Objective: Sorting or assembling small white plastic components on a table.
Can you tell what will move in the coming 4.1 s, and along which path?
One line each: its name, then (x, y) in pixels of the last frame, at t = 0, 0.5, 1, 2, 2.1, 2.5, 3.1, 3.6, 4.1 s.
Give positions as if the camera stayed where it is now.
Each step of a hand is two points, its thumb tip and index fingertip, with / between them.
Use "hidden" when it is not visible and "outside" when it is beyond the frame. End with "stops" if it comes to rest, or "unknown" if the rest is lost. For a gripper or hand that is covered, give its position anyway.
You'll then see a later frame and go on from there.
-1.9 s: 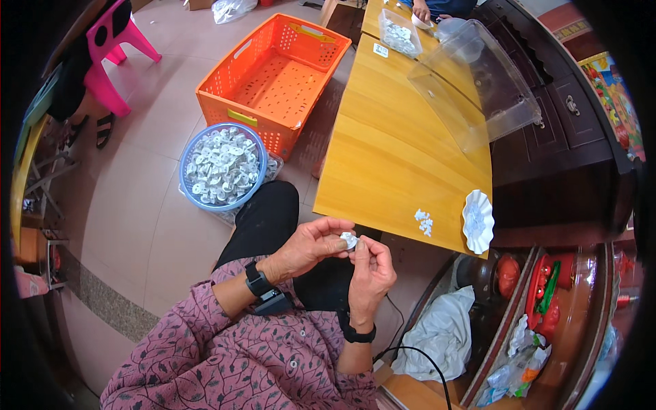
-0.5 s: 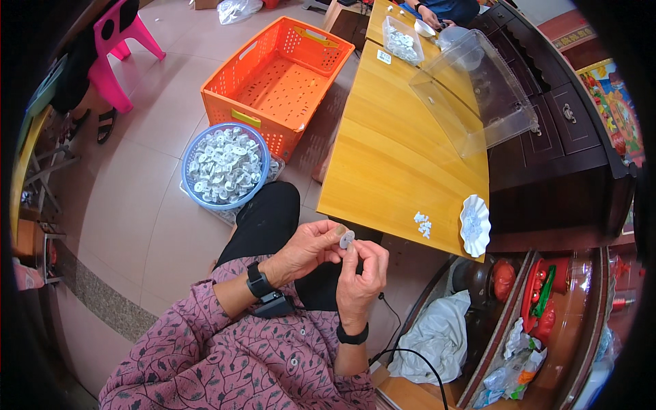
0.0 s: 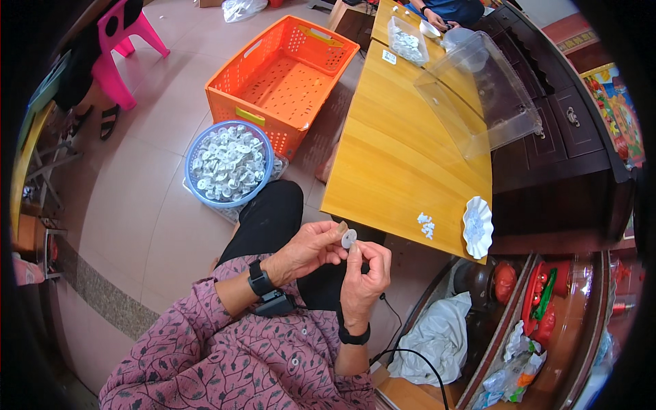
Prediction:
right hand: (354, 247)/(359, 247) (354, 246)/(358, 246) (353, 247)/(358, 244) (371, 228)/(375, 228) (376, 219)/(379, 219) (388, 213)/(388, 208) (395, 215)/(396, 210) (396, 220)/(397, 214) (356, 242)/(364, 231)

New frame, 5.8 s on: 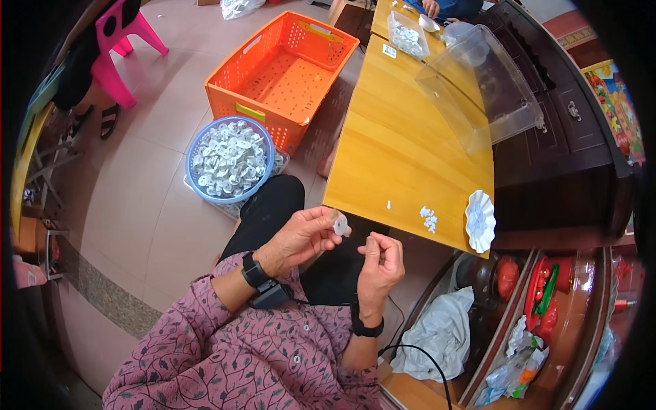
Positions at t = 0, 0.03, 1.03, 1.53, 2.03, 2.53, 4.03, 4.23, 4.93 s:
round white plastic component: (340, 224) (339, 223) (336, 219) (331, 211) (347, 230) stops
small white plastic pin: (388, 205) (388, 205) (388, 204) (387, 220) (358, 236) hidden hidden hidden hidden
left hand: (333, 214)/(340, 220) (331, 211)/(338, 218) (325, 210)/(337, 207) (319, 208)/(332, 199) (337, 224)/(350, 219) (336, 226)/(350, 222) (340, 230)/(351, 228) (338, 225)/(349, 227) (337, 224)/(349, 227)
right hand: (371, 239)/(372, 236) (375, 239)/(375, 236) (385, 228)/(391, 207) (387, 228)/(389, 221) (364, 239)/(371, 233) (357, 239)/(364, 231) (354, 240)/(356, 239) stops

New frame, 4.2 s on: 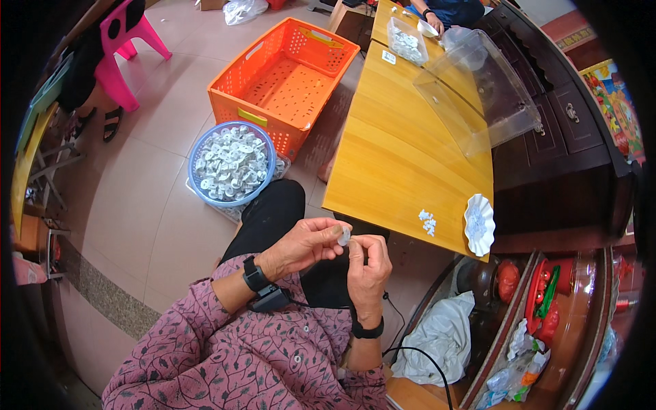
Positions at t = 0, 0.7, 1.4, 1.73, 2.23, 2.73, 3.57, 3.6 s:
round white plastic component: (344, 237) (344, 236) (349, 241) (350, 242) (352, 246) (355, 250) (352, 244) (351, 242)
left hand: (337, 227)/(348, 229) (337, 227)/(348, 229) (341, 232)/(353, 233) (341, 236)/(354, 232) (342, 248)/(357, 234) (344, 252)/(357, 239) (344, 244)/(352, 237) (346, 243)/(354, 237)
right hand: (353, 241)/(357, 242) (349, 241)/(353, 241) (355, 246)/(359, 246) (356, 248)/(360, 248) (362, 255)/(366, 252) (361, 255)/(366, 254) (353, 251)/(357, 250) (355, 251)/(359, 250)

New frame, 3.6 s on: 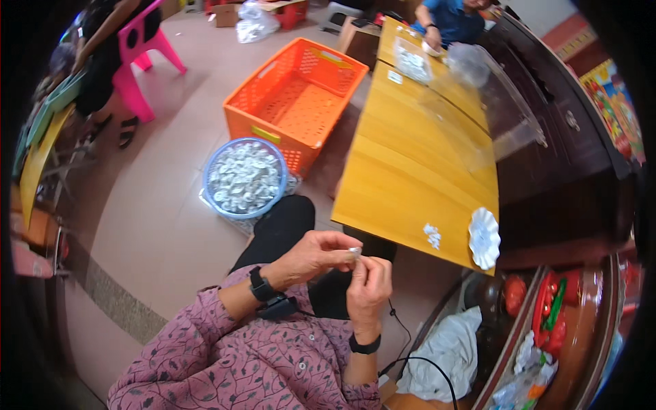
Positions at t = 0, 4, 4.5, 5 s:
left hand: (350, 253)/(358, 247) (327, 248)/(327, 250) stops

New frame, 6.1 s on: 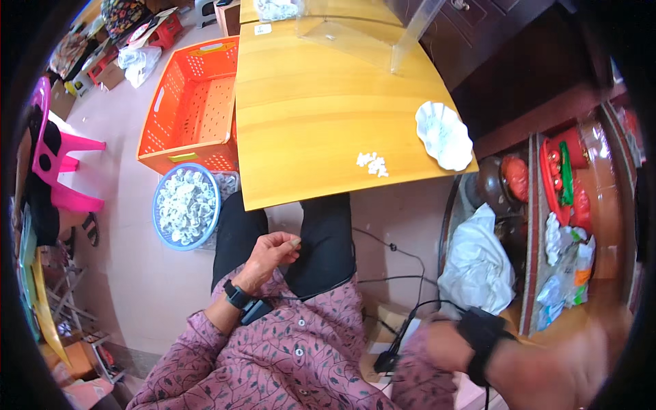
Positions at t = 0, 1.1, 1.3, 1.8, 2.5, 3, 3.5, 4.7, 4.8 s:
white scalloped dish: (444, 135) (437, 133) (422, 129) (414, 129) (418, 130) (430, 136) (429, 138) (431, 129) (431, 129)
batch of tiny white plastic pins: (442, 136) (435, 134) (415, 129) (396, 134) (373, 151) stops
left hand: (294, 239)/(297, 242) (260, 227)/(265, 228) (267, 227)/(272, 231) (275, 231)/(278, 234) (273, 231)/(277, 235) (271, 231)/(275, 234) stops
right hand: (532, 266)/(528, 249) (435, 152)/(431, 153) (427, 158)/(424, 156) (425, 162)/(421, 160) (430, 165)/(426, 163) (436, 166)/(432, 164) stops

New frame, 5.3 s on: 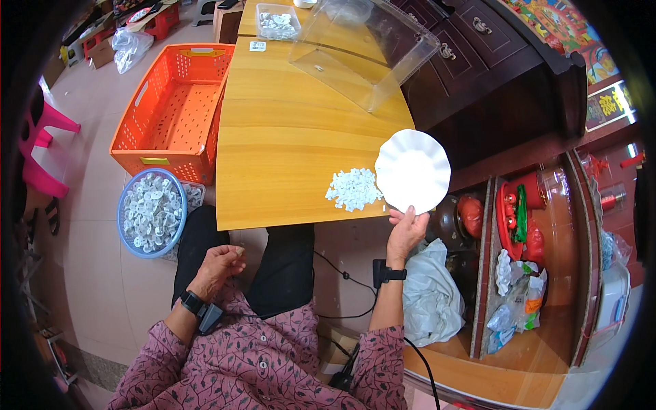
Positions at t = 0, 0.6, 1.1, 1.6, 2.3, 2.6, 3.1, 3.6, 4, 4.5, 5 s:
right hand: (412, 206)/(408, 211) (414, 204)/(410, 208) (415, 196)/(413, 197) (413, 204)/(404, 204) (383, 207)/(381, 198) (384, 210)/(381, 195) (380, 199)/(378, 181) (375, 190)/(371, 172) (382, 203)/(378, 186) (374, 193)/(368, 174) (382, 199)/(376, 183)

